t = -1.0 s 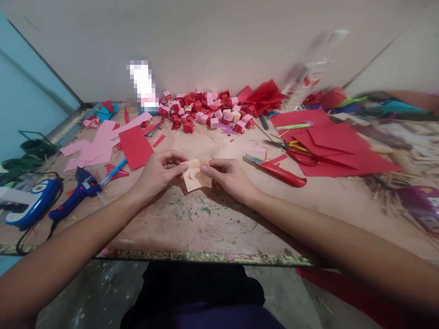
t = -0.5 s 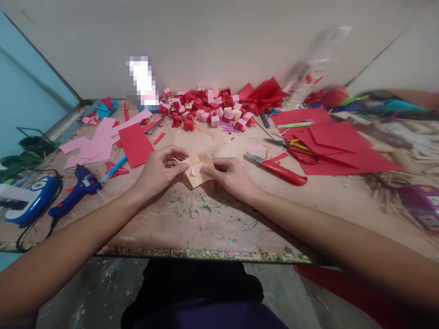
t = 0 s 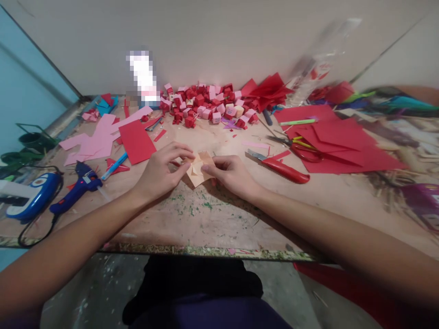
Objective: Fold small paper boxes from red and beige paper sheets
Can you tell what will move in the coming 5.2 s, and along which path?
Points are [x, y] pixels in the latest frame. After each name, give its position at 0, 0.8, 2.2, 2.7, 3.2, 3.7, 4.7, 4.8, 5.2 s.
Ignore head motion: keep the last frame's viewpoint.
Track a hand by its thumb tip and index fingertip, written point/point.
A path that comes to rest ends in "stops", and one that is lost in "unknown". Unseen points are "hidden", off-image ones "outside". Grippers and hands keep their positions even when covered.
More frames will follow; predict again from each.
beige folded paper: [199, 169] [197, 170] [193, 159] [197, 161] [198, 159] [191, 151] [196, 164] [195, 166] [197, 171]
left hand: [189, 162]/[195, 160] [187, 157]/[183, 160] [190, 158]/[188, 162] [191, 162]/[191, 166] [191, 161]/[186, 170] unknown
right hand: [201, 165]/[206, 177] [201, 166]/[208, 179] [202, 164]/[198, 161] [201, 162]/[204, 169] [207, 166]/[210, 167] [217, 163]/[220, 163] [210, 159]/[216, 155] [209, 160]/[212, 156] [206, 165]/[202, 163]

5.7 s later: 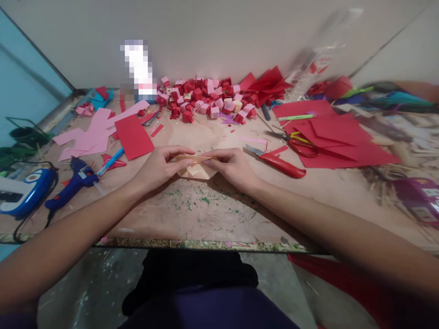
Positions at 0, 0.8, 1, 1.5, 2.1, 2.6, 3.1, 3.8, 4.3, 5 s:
beige folded paper: [196, 168] [198, 175] [197, 173] [195, 168] [197, 167] [195, 165] [196, 167] [193, 162] [201, 151] [200, 176]
left hand: [195, 161]/[196, 156] [196, 167]/[194, 165] [198, 163]/[194, 165] [195, 169]/[195, 160] [192, 165]/[194, 165] [190, 156]/[186, 159] [192, 160]/[188, 164] unknown
right hand: [204, 161]/[197, 160] [199, 165]/[194, 163] [199, 165]/[195, 163] [197, 164]/[195, 162] [200, 161]/[198, 165] [202, 158]/[201, 163] [201, 160]/[200, 165] [202, 157]/[201, 164] [208, 152]/[206, 156] [198, 168]/[196, 137]

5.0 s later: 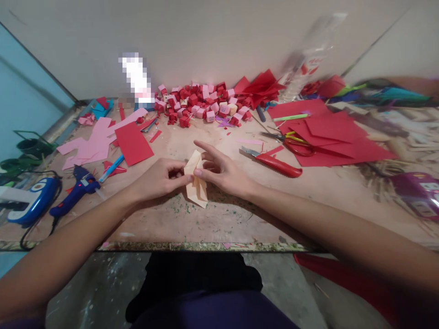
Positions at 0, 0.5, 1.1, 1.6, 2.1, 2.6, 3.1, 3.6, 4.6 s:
beige folded paper: [196, 179] [197, 172] [192, 170] [193, 173] [194, 171] [194, 169] [192, 168] [188, 163] [198, 168]
left hand: [195, 179]/[185, 187] [191, 164]/[188, 175] [189, 164]/[190, 168] [191, 167]/[191, 166] [193, 166]/[191, 164] [191, 164]/[189, 168] [187, 158]/[185, 164] [178, 149]/[175, 156] [198, 179]/[191, 188]
right hand: [194, 172]/[192, 142] [204, 164]/[201, 155] [199, 168]/[207, 157] [198, 167]/[195, 166] [197, 165]/[195, 165] [198, 165]/[196, 162] [199, 162]/[200, 169] [199, 161]/[201, 166] [199, 159]/[202, 168]

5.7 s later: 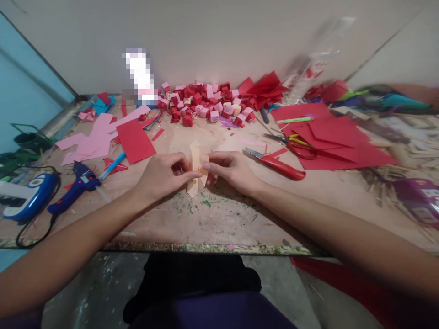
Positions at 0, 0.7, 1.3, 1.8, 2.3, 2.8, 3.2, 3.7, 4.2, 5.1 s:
beige folded paper: [196, 170] [200, 166] [200, 165] [199, 165] [200, 169] [199, 169] [200, 169] [200, 175] [201, 179] [209, 180]
left hand: [201, 173]/[187, 174] [193, 163]/[188, 160] [195, 163]/[187, 160] [193, 162]/[187, 161] [201, 171]/[194, 164] [193, 165]/[189, 162] [196, 165]/[192, 163] [199, 165]/[193, 161] [205, 170]/[192, 166] [203, 172]/[199, 173]

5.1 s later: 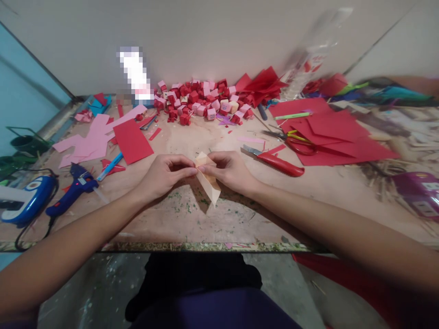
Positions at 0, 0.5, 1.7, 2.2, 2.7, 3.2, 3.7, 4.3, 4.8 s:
beige folded paper: [206, 178] [206, 174] [203, 173] [206, 174] [205, 183] [196, 177] [197, 177] [196, 182] [194, 183]
left hand: [200, 170]/[196, 172] [200, 168]/[195, 170] [199, 165]/[193, 164] [199, 167]/[194, 168] [202, 173]/[198, 174] [194, 165]/[194, 167] stops
right hand: [197, 169]/[202, 172] [198, 164]/[201, 165] [202, 164]/[200, 162] [201, 165]/[204, 162] [196, 170]/[197, 169] [200, 161]/[197, 161] [199, 165]/[198, 161] [195, 169]/[195, 166] [195, 170]/[197, 168]

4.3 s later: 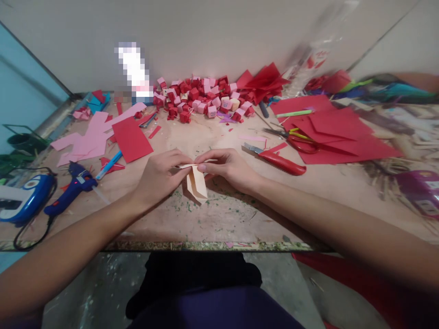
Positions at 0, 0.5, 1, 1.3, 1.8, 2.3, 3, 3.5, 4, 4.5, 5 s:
beige folded paper: [196, 181] [195, 182] [196, 182] [195, 181] [191, 182] [193, 182] [202, 176] [201, 174] [205, 178] [203, 184] [195, 187]
left hand: [193, 165]/[196, 169] [193, 165]/[197, 168] [193, 165]/[195, 169] [193, 166]/[196, 167] [189, 165]/[195, 167] [192, 167]/[196, 168] [193, 164]/[194, 157] [197, 163]/[193, 159] [199, 169]/[197, 166] [198, 170]/[197, 173] [195, 171]/[195, 179]
right hand: [195, 168]/[196, 164] [195, 169]/[197, 166] [196, 166]/[196, 166] [196, 169]/[198, 167] [195, 169]/[195, 167] [191, 172]/[194, 170] [200, 161]/[202, 160] [200, 163]/[198, 159] [197, 165]/[197, 166] [198, 168]/[195, 174] [196, 169]/[194, 176]

